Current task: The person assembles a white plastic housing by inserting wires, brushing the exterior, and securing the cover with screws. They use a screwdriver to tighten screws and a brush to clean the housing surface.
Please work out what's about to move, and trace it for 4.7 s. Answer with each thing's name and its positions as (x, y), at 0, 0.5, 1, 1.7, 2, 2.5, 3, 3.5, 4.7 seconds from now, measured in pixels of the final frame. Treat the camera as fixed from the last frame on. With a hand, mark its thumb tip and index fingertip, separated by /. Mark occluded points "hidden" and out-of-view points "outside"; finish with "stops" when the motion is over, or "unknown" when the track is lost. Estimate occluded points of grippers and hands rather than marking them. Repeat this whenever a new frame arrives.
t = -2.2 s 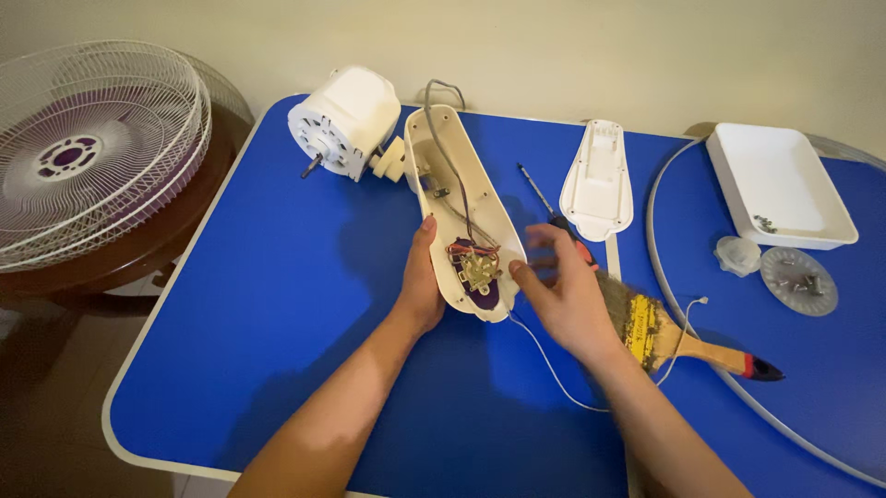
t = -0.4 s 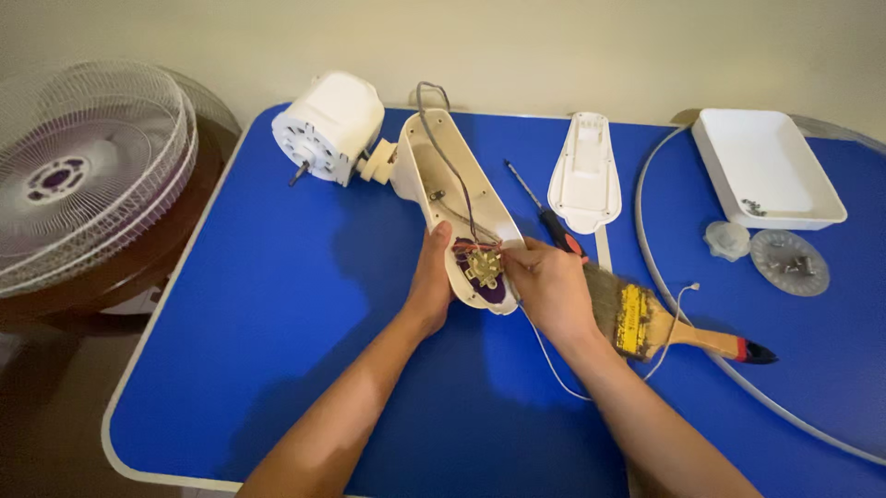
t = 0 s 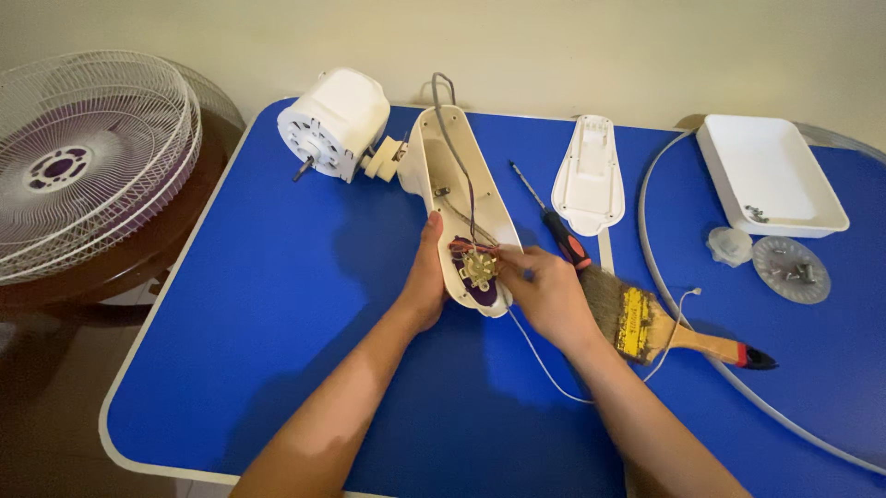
white fan housing with attached motor: (454, 198) (450, 196) (452, 196) (455, 195) (462, 203) (456, 195) (462, 180) (461, 181) (460, 193)
left hand: (434, 216)/(479, 221) (423, 211)/(483, 218) (425, 213)/(463, 208) (433, 216)/(466, 218) (447, 232)/(454, 204) (480, 228)/(442, 192) (490, 215)/(452, 186) (491, 220)/(458, 180) (482, 231)/(443, 180)
right hand: (501, 272)/(494, 252) (502, 275)/(497, 247) (505, 273)/(494, 259) (508, 268)/(518, 247) (552, 255)/(559, 234) (637, 227)/(648, 254) (746, 257)/(782, 221) (735, 263)/(752, 230) (594, 189)/(629, 188)

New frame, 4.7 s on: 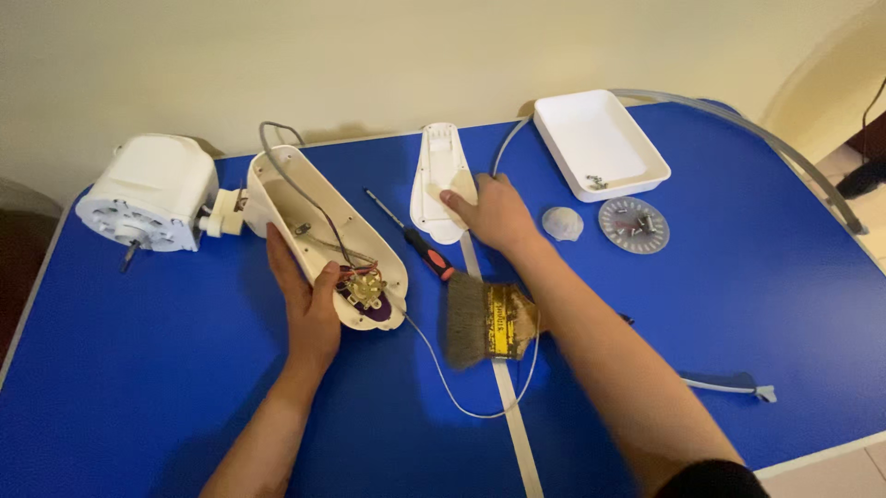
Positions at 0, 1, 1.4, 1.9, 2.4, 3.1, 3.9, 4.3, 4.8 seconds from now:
white fan housing with attached motor: (310, 228) (281, 220) (131, 298) stops
white plastic cover plate: (442, 183) (423, 187) (352, 236) (331, 244) (326, 267) (271, 266) (297, 271) (291, 261) (289, 261)
wide paintbrush with wooden handle: (519, 320) (519, 320) (519, 320) (497, 295) (382, 259) (352, 240) (399, 320) (390, 328) (355, 309)
left hand: (331, 267)/(275, 224) (364, 224)/(327, 192) (265, 213)/(325, 183) (238, 246)/(312, 203) (313, 272)/(328, 231) (252, 279)/(263, 235) (192, 244)/(323, 235) (159, 237)/(297, 213) (196, 235)/(300, 221)
right hand: (441, 193)/(476, 182) (471, 199)/(448, 198) (424, 249)/(412, 264) (481, 353)/(484, 263) (363, 332)/(359, 181) (455, 288)/(446, 244) (394, 310)/(382, 295) (377, 312)/(369, 297) (367, 292)/(346, 271)

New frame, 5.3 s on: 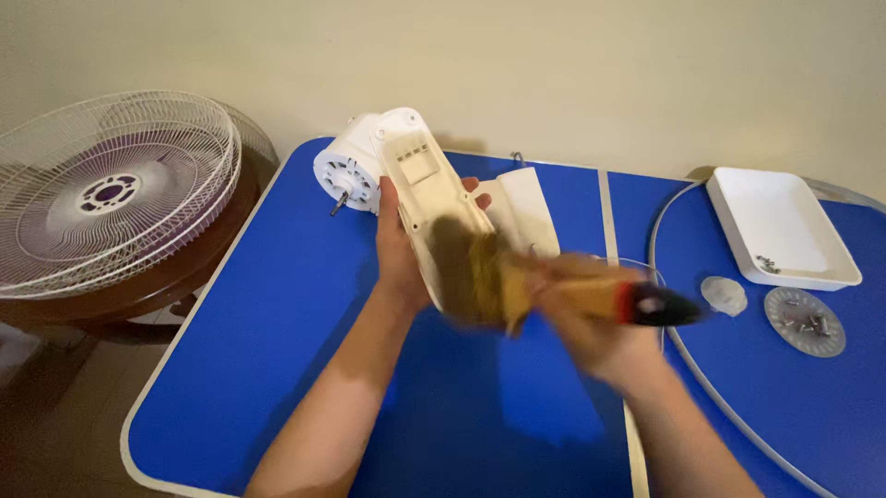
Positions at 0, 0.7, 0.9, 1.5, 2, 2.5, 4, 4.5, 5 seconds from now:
white plastic cover plate: (435, 214) (420, 213) (433, 223) (458, 242) (458, 253) (473, 265) (471, 267) (472, 282) (473, 273)
wide paintbrush with wooden handle: (529, 288) (573, 327) (563, 288) (532, 322) (568, 283) (596, 216) (592, 252) (601, 282) (626, 278)
left hand: (377, 183)/(454, 172) (352, 179)/(433, 166) (370, 188)/(448, 174) (412, 197)/(487, 205) (421, 211)/(486, 217) (442, 208)/(514, 221) (437, 213)/(494, 221) (457, 225)/(509, 230) (449, 227)/(500, 228)
right hand: (540, 292)/(539, 272) (575, 309)/(571, 291) (579, 283)/(573, 268) (528, 317)/(518, 294) (575, 267)/(562, 245) (616, 219)/(608, 187) (611, 245)/(596, 222) (624, 261)/(607, 260) (658, 253)/(628, 256)

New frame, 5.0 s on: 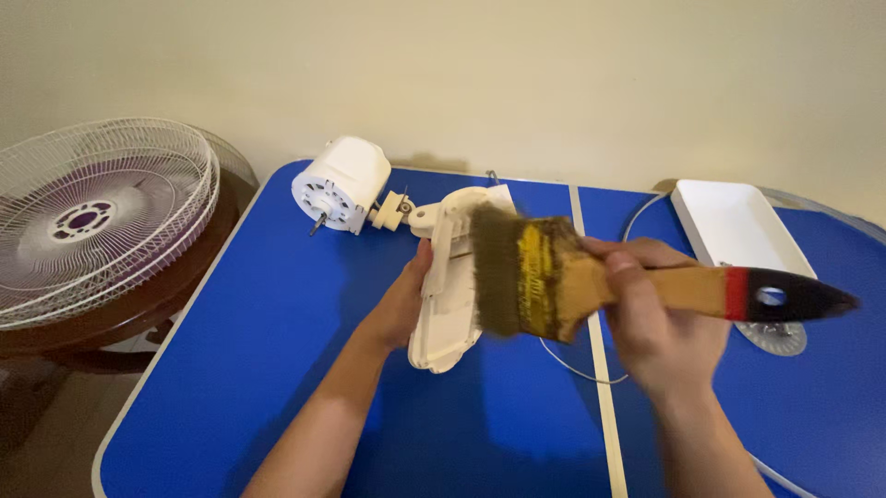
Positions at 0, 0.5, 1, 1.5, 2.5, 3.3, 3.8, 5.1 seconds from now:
white plastic cover plate: (450, 284) (446, 287) (445, 282) (443, 269) (446, 269) (453, 278) (458, 278) (470, 277)
wide paintbrush with wooden handle: (588, 282) (573, 296) (575, 284) (512, 296) (542, 319) (586, 292) (573, 272) (656, 267)
left hand: (424, 239)/(475, 240) (432, 242)/(479, 258) (427, 238)/(474, 247) (405, 230)/(475, 237) (398, 227)/(486, 236) (412, 235)/(469, 233) (421, 238)/(472, 229) (436, 229)/(489, 229)
right hand: (618, 258)/(592, 262) (591, 270)/(572, 269) (601, 256)/(575, 264) (528, 285)/(517, 282) (561, 291)/(536, 291) (600, 257)/(584, 264) (592, 250)/(567, 244) (688, 278)/(681, 271)

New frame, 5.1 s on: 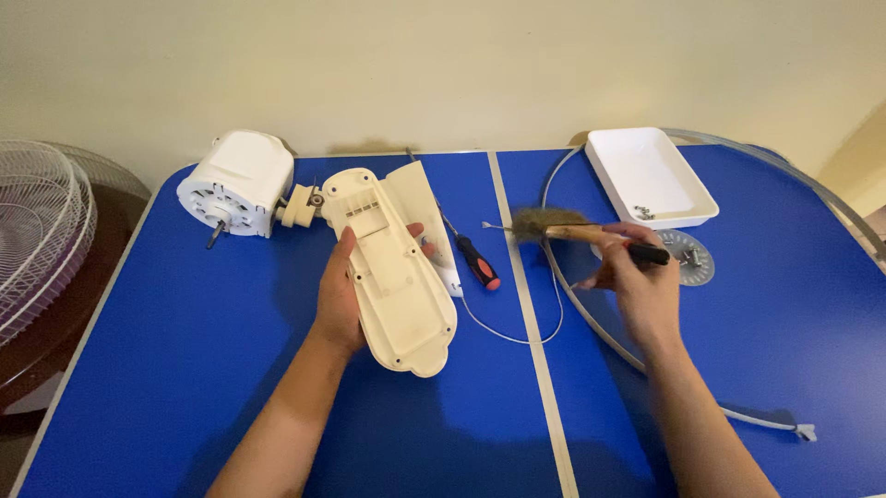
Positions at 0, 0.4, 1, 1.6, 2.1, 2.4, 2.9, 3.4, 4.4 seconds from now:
white fan housing with attached motor: (414, 208) (414, 208) (414, 208) (414, 208) (414, 208) (394, 207) (398, 206) (389, 222) (366, 230)
white plastic cover plate: (390, 273) (391, 272) (389, 280) (387, 277) (427, 276) (499, 225) (533, 209) (500, 226) (409, 200)
wide paintbrush with wooden handle: (574, 232) (577, 189) (545, 183) stops
left hand: (343, 227)/(405, 217) (347, 230)/(405, 219) (351, 235)/(411, 229) (343, 238)/(399, 225) (379, 229)/(431, 221) (412, 192)/(389, 178) (451, 206)/(387, 172) (413, 234)/(352, 209) (356, 258)/(379, 239)
right hand: (607, 238)/(602, 231) (629, 223)/(606, 198) (560, 214)/(564, 199) (546, 211)/(556, 187) (456, 294)/(463, 270) (529, 245)/(514, 232) (563, 233)/(570, 190) (516, 252)/(530, 203) (429, 259)/(431, 204)

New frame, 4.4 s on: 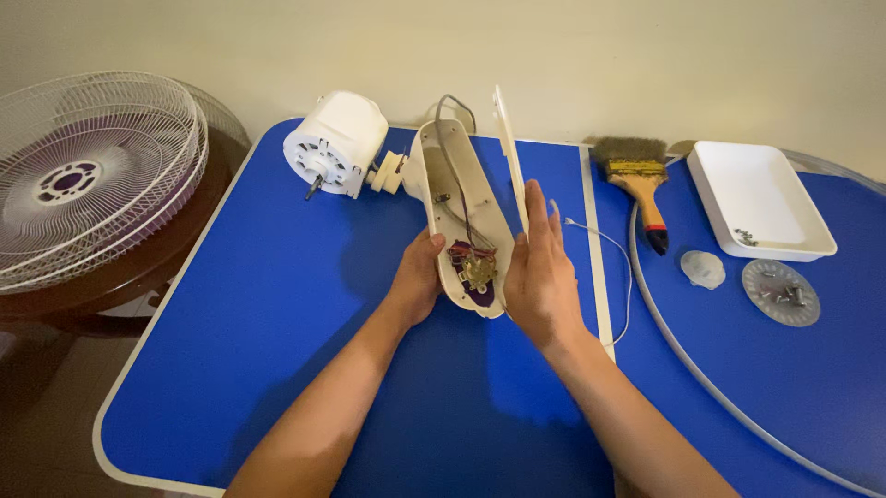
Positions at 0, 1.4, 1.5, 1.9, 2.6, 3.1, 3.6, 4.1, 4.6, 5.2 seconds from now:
white fan housing with attached motor: (454, 205) (439, 205) (436, 205) (432, 204) (433, 201) (432, 201) (439, 200) (435, 201) (430, 203) (418, 205)
white plastic cover plate: (514, 180) (469, 218) (464, 221) (460, 219) (475, 213) (471, 212) (485, 210) (471, 217) (464, 221) (457, 222)
left hand: (442, 230)/(463, 216) (448, 235)/(464, 215) (450, 232)/(469, 212) (462, 243)/(470, 214) (443, 232)/(463, 216) (440, 229)/(463, 217) (444, 233)/(464, 227) (443, 234)/(461, 218) (457, 247)/(460, 221) (447, 244)/(456, 217)
right hand: (520, 242)/(537, 186) (462, 276)/(465, 226) (446, 279)/(453, 228) (430, 288)/(443, 226) (444, 265)/(482, 198) (441, 267)/(472, 206) (456, 264)/(484, 210) (439, 267)/(466, 216) (473, 259)/(459, 216) (501, 241)/(488, 231)

